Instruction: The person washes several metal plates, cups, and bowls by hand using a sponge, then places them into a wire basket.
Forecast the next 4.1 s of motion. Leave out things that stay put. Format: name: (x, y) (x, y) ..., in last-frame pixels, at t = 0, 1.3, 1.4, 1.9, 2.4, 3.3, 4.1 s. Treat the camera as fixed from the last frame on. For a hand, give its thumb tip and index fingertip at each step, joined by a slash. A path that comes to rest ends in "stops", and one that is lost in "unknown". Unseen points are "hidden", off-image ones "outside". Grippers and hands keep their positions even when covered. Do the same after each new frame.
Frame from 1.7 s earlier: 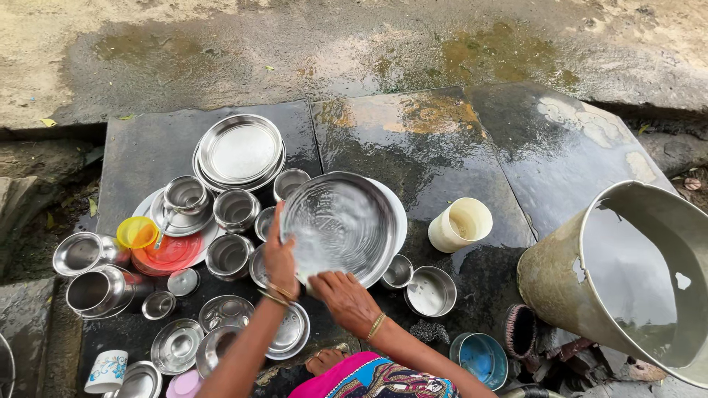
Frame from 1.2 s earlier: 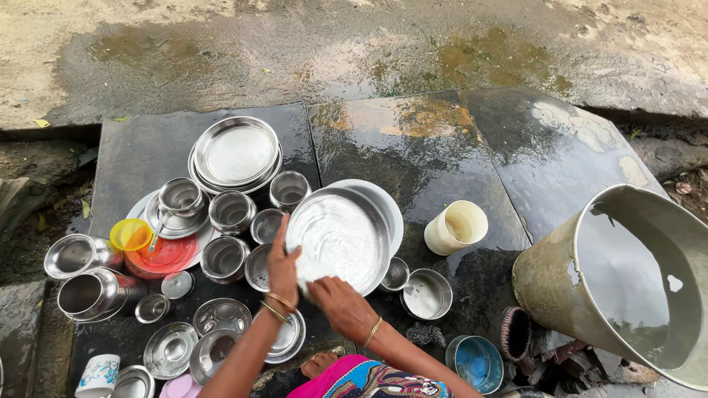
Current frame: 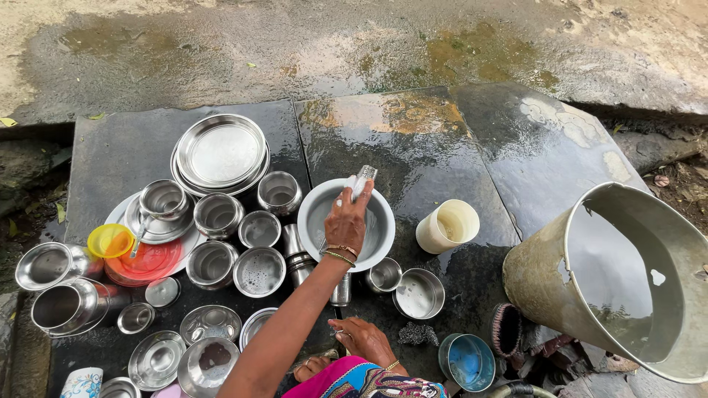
large deep steel plate: (356, 193) (288, 246) (304, 238) (304, 235) (301, 224) (249, 227) (263, 218)
left hand: (348, 206)/(366, 177) (228, 251)/(226, 229) (240, 250)/(236, 228) (258, 243)/(258, 227) (261, 247)/(271, 236) (204, 186)/(209, 223) (220, 178)/(240, 206)
right hand: (339, 336)/(332, 321) (258, 317)/(242, 287) (271, 298)/(257, 272) (294, 302)/(279, 275) (295, 302)/(281, 275) (361, 215)/(353, 219) (350, 209)/(342, 215)

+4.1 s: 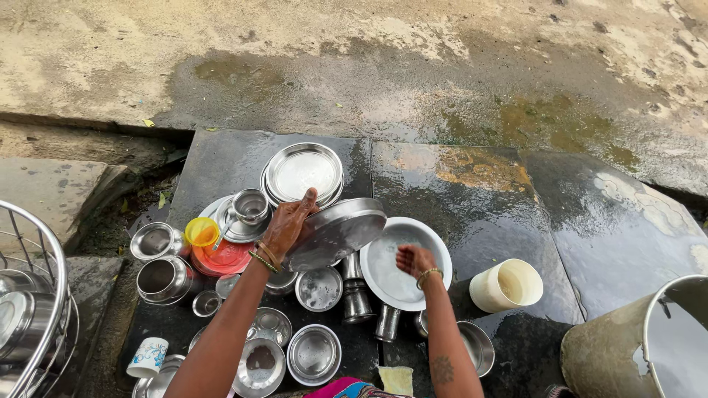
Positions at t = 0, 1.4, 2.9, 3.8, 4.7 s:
large deep steel plate: (335, 233) (311, 228) (348, 205) (334, 223) (407, 231)
left hand: (309, 192)/(316, 220) (261, 208)/(269, 227) (336, 198)/(338, 193) (342, 274)/(355, 257) (365, 266)/(357, 257)
right hand: (406, 242)/(398, 246) (351, 180)/(342, 191) (423, 231)/(416, 230) (379, 233)/(387, 220) (436, 265)/(456, 245)

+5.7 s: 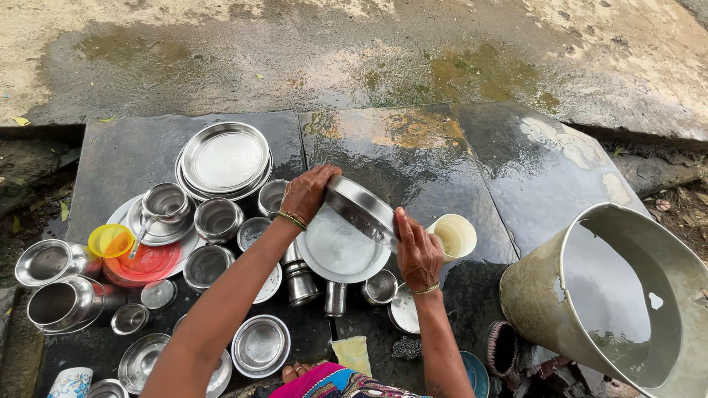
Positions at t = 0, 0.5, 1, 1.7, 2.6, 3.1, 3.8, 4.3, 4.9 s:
large deep steel plate: (363, 212) (365, 223) (352, 228) (350, 219) (334, 232) (339, 244) (321, 244) (308, 253) (315, 248)
cream plastic mug: (451, 238) (451, 238) (451, 238) (451, 238) (418, 260) (433, 259) (448, 270) (446, 293) (446, 293)
shallow steel bowl: (405, 311) (405, 311) (405, 311) (405, 311) (405, 311) (405, 311) (405, 311) (395, 205) (403, 260)
left hand: (324, 180)/(333, 173) (325, 230)/(319, 214) (321, 239)/(307, 216) (314, 231)/(304, 214) (292, 235)/(284, 222) (293, 249)/(287, 236) (271, 250)/(266, 233) (256, 256)/(250, 240) (266, 255)/(258, 238)
right hand: (407, 234)/(409, 211) (401, 228)/(403, 213) (377, 212)/(363, 219) (315, 278)/(308, 255) (420, 277)/(411, 268) (434, 275)/(436, 260) (444, 289)/(451, 283) (405, 219)/(402, 205) (339, 274)/(346, 245)

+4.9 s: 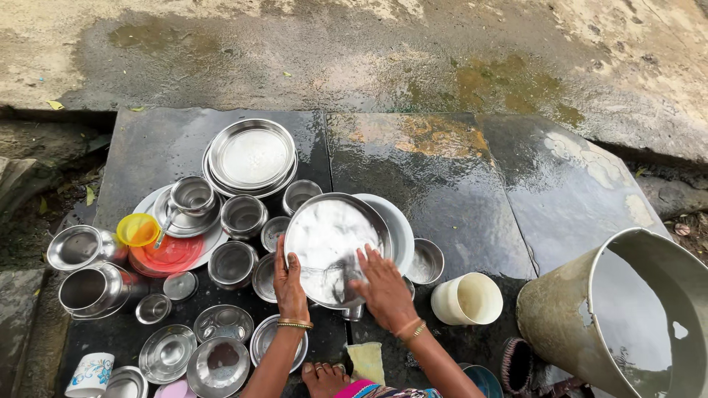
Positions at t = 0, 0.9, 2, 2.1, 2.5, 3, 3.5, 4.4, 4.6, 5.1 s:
large deep steel plate: (336, 250) (402, 233) (386, 232) (374, 241) (356, 221) (356, 218) (375, 191) (360, 196) (359, 193) (290, 257)
left hand: (289, 254)/(281, 236) (357, 223)/(356, 205) (350, 234)/(333, 217) (343, 239)/(320, 204) (327, 261)/(335, 256) (344, 273)/(351, 266) (363, 210)/(368, 189) (321, 170)/(331, 170) (319, 162)/(325, 163) (249, 278)/(236, 241)
right hand: (359, 278)/(366, 249) (377, 288)/(357, 269) (382, 285)/(365, 264) (393, 294)/(367, 275) (378, 274)/(360, 263) (412, 238)/(405, 221) (428, 188)/(419, 187) (389, 227)/(388, 219) (393, 232)/(389, 218) (355, 277)/(345, 256)

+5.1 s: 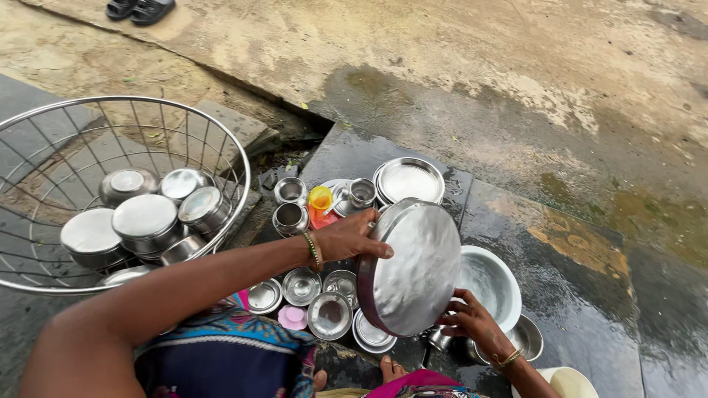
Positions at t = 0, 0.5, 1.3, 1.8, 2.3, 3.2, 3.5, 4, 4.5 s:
large deep steel plate: (409, 266) (225, 273) (61, 259) (74, 256) hidden hidden hidden hidden hidden
pale yellow sponge: (432, 386) (432, 386) (432, 386) (432, 386) (432, 386) (431, 388) (437, 392) outside outside
small round steel pot: (434, 227) (434, 227) (434, 227) (434, 227) (434, 227) (429, 220) (436, 204) (426, 205) (433, 275)
left hand: (391, 257)/(384, 231) (185, 297)/(177, 269) (41, 251)/(7, 266) (50, 269)/(26, 267) unknown
right hand: (455, 313)/(451, 293) (436, 327)/(426, 322) (452, 324)/(446, 317) (442, 336)/(432, 329) (434, 350)/(428, 342) outside outside outside outside

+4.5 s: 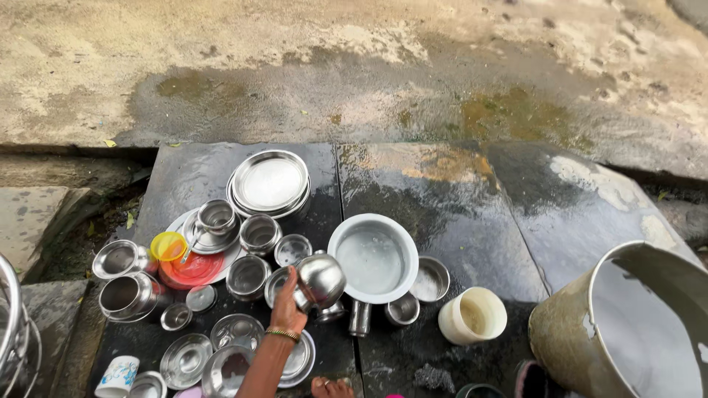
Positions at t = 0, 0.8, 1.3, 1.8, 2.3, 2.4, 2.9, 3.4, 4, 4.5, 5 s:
pale yellow sponge: (441, 372) (361, 303) (346, 297) (347, 281) (357, 261) (337, 274) (344, 259) (344, 278) (329, 293) (329, 264) hidden
small round steel pot: (319, 281) (347, 299) (340, 283) (342, 271) (351, 274) (355, 292) (368, 291) (368, 303) (353, 294) (362, 306) (344, 286)
left hand: (291, 270)/(306, 266) (307, 279)/(323, 284) (290, 261)/(343, 269) (282, 244)/(315, 252) (295, 241)/(336, 257) (312, 253)/(342, 259) (319, 256)/(336, 260) (327, 268)/(347, 267) (302, 267)/(328, 274) (300, 273)/(326, 275) (278, 248)/(284, 248)
right hand: (483, 359)/(492, 353) (359, 324)/(357, 304) (329, 304)/(326, 285) (327, 303)/(324, 271) (328, 289)/(332, 255) (335, 300)/(339, 268) (337, 292)/(348, 260) (337, 318)/(337, 285) (331, 298)/(334, 259) (324, 292)/(323, 262) (311, 244)/(310, 222)

